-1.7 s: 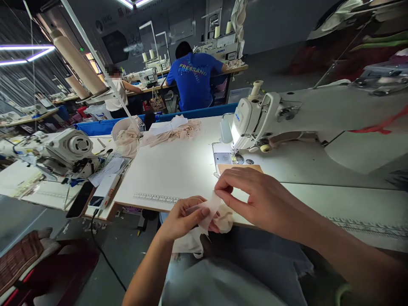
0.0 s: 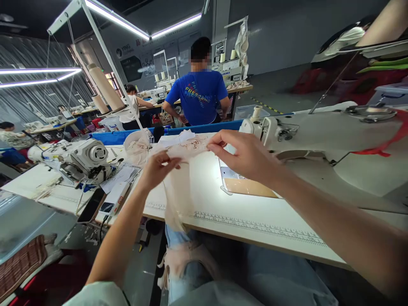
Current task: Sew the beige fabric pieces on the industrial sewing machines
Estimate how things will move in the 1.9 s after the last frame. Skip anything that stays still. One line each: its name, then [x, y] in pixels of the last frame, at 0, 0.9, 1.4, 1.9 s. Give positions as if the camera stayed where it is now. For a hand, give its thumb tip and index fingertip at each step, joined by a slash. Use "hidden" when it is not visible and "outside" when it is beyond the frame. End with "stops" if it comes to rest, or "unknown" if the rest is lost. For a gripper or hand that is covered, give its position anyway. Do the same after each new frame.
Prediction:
beige fabric piece: [178, 174] [214, 186] [190, 192] [186, 193]
left hand: [182, 160]/[180, 167] [217, 182]/[211, 183] [216, 186]/[214, 190] [216, 185]/[215, 187]
right hand: [212, 146]/[212, 151] [253, 187]/[253, 192] [255, 186]/[256, 192] [255, 185]/[251, 188]

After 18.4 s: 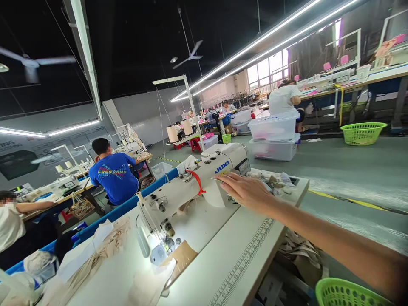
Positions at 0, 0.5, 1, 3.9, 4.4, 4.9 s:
metal bobbin case: hidden hidden outside [171, 299] [163, 295] [163, 295]
red and black thread snips: hidden hidden [200, 190] [230, 218] stops
right hand: [224, 185]/[216, 180] [200, 174]/[196, 172] [199, 190]/[195, 186] unknown

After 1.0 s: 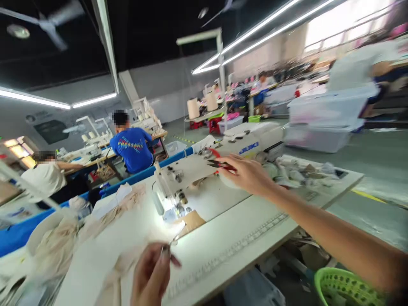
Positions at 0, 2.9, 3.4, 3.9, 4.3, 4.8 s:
metal bobbin case: [166, 251] [182, 248] [176, 244] [176, 244] [178, 250] [182, 260]
red and black thread snips: [222, 166] [249, 197] stops
left hand: [168, 252]/[168, 247] [182, 245]/[183, 246] [176, 240]/[176, 243] [178, 243]/[175, 245] [177, 247]/[180, 241] [184, 258]/[180, 252]

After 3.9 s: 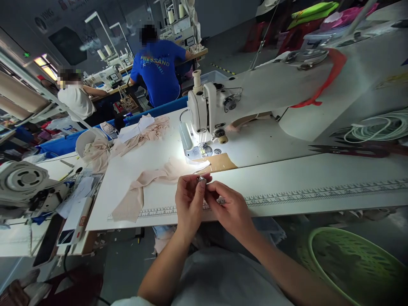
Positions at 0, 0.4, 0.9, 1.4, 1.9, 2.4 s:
metal bobbin case: [202, 180] [203, 184] [204, 192] [204, 195] [204, 199] [204, 201]
left hand: [205, 180]/[200, 180] [203, 183]/[205, 178] [208, 193]/[203, 186] [209, 197]/[209, 194] [208, 201]/[203, 197] [207, 205]/[202, 198]

